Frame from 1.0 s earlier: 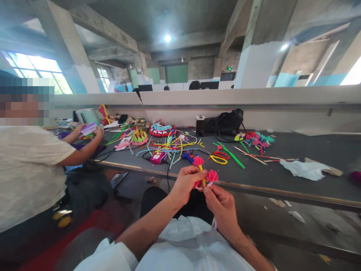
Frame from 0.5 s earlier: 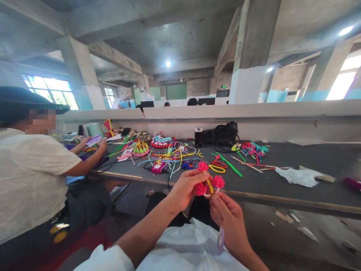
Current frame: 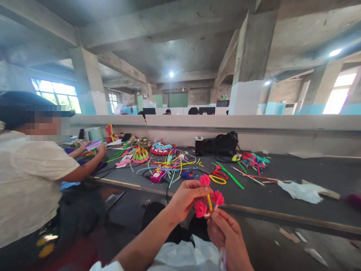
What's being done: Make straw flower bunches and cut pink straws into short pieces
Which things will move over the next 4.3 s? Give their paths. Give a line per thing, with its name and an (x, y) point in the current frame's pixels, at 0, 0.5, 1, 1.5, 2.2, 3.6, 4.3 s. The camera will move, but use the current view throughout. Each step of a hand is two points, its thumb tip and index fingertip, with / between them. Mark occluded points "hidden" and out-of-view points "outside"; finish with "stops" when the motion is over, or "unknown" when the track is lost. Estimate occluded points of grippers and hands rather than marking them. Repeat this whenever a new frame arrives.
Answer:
pink straw flower bunch: (210, 206) (206, 205) (206, 208) (197, 195) (202, 202) (199, 217) (201, 217)
left hand: (211, 189)/(211, 193) (200, 190)/(207, 180) (198, 184)/(204, 179) (193, 194)/(202, 189) (200, 204)/(202, 210) (205, 224)/(203, 231) (204, 226)/(201, 233)
right hand: (213, 212)/(211, 221) (211, 214)/(215, 229) (211, 215)/(214, 230) (200, 202)/(199, 211) (207, 217)/(207, 210) (209, 227)/(208, 222) (207, 228)/(207, 225)

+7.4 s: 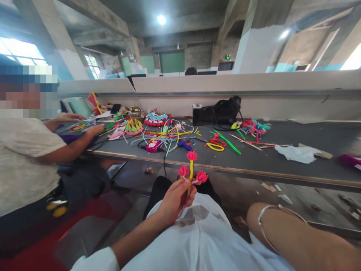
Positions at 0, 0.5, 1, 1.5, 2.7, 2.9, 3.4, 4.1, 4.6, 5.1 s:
pink straw flower bunch: (191, 175) (190, 162) (196, 163) (192, 166) (201, 157) (214, 150) (213, 142) (206, 139) (185, 130) (179, 135)
left hand: (191, 180)/(195, 187) (191, 167)/(196, 174) (197, 164)/(199, 165) (193, 162)/(197, 168) (195, 167)/(200, 171) (191, 191)/(191, 194) (191, 192)/(189, 190) (201, 146)/(205, 143) (190, 138)/(194, 137) (187, 138)/(189, 138)

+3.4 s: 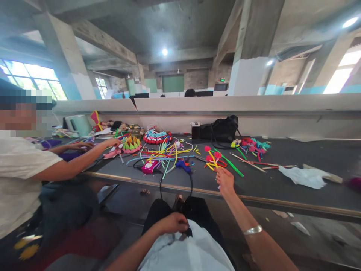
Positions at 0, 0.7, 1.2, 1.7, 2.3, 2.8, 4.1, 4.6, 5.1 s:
pink straw flower bunch: (215, 163) (208, 159) (185, 150) (179, 155) (181, 153) (173, 138) (189, 123) (191, 125) (192, 127)
long yellow straw: hidden hidden hidden hidden hidden hidden (203, 120) (210, 122) (214, 124)
left hand: (192, 227)/(190, 223) (202, 168)/(207, 165) (190, 160)/(194, 158) (187, 159)/(189, 159) (179, 153)/(183, 155) (174, 138)/(176, 142) (189, 123)/(191, 126) (191, 125)/(192, 127) (190, 129)/(193, 129)
right hand: (216, 166)/(216, 170) (210, 164)/(210, 168) (193, 159)/(197, 164) (191, 153)/(194, 160) (193, 145)/(193, 149) (187, 146)/(187, 147) (199, 120)/(197, 119) (197, 123)/(195, 123) (200, 125)/(195, 125)

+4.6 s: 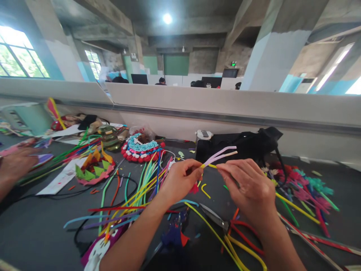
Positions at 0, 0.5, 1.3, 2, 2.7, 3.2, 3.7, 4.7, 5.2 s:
long yellow straw: (272, 191) (278, 191) (278, 190) (282, 189) (263, 192) (256, 194) (252, 197) (246, 200) (247, 196)
right hand: (223, 171)/(217, 168) (226, 172)/(215, 170) (225, 170)/(219, 170) (228, 171)/(221, 170) (216, 171)/(211, 173) (213, 171)/(207, 172) (211, 172)/(208, 174) (207, 174)/(203, 173) (208, 173)/(203, 172)

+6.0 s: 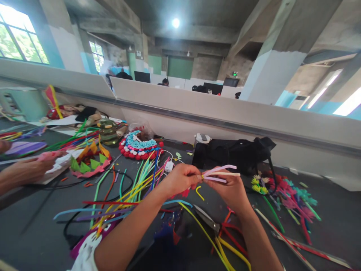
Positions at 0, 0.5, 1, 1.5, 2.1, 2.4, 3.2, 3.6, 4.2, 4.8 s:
pink straw flower bunch: (203, 177) (204, 177) (204, 172) (205, 171) (206, 171) (204, 172) (201, 165) (203, 166) (204, 168) (203, 169)
long yellow straw: hidden hidden hidden (217, 180) (218, 181) (215, 182) (213, 187) (218, 211) (213, 215) (207, 219)
left hand: (204, 178)/(200, 185) (207, 178)/(204, 184) (199, 176)/(204, 177) (200, 174)/(206, 175) (200, 177)/(208, 175) (198, 178)/(203, 180) (198, 170)/(202, 173) (202, 170)/(206, 170) (200, 173)/(207, 172) (200, 173)/(206, 176)
right hand: (205, 180)/(204, 178) (208, 180)/(204, 179) (207, 173)/(206, 175) (206, 174)/(204, 176) (207, 176)/(203, 177) (207, 177)/(203, 177) (205, 175)/(203, 176) (207, 171)/(203, 173) unknown

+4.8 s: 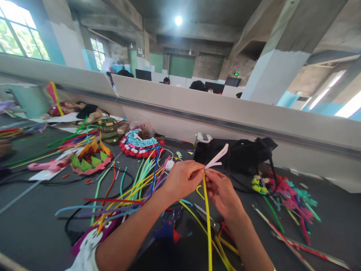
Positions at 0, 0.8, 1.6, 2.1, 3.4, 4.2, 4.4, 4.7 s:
pink straw flower bunch: (205, 169) (203, 173) (203, 169) (205, 171) (207, 180) (208, 173) (212, 171) (207, 176)
long yellow straw: (208, 218) (215, 222) (220, 217) (225, 215) (225, 209) (223, 213) (224, 209) (227, 217)
left hand: (201, 172)/(207, 176) (200, 174)/(204, 178) (201, 171)/(203, 174) (208, 175)/(207, 175) (209, 183)/(205, 188) (205, 174)/(207, 177) (207, 175)/(213, 175) (209, 174)/(208, 175)
right hand: (206, 172)/(205, 176) (203, 176)/(207, 182) (205, 174)/(205, 174) (207, 173)/(208, 172) (208, 184)/(210, 180) (207, 176)/(208, 174) (210, 176)/(210, 173) (206, 178)/(206, 177)

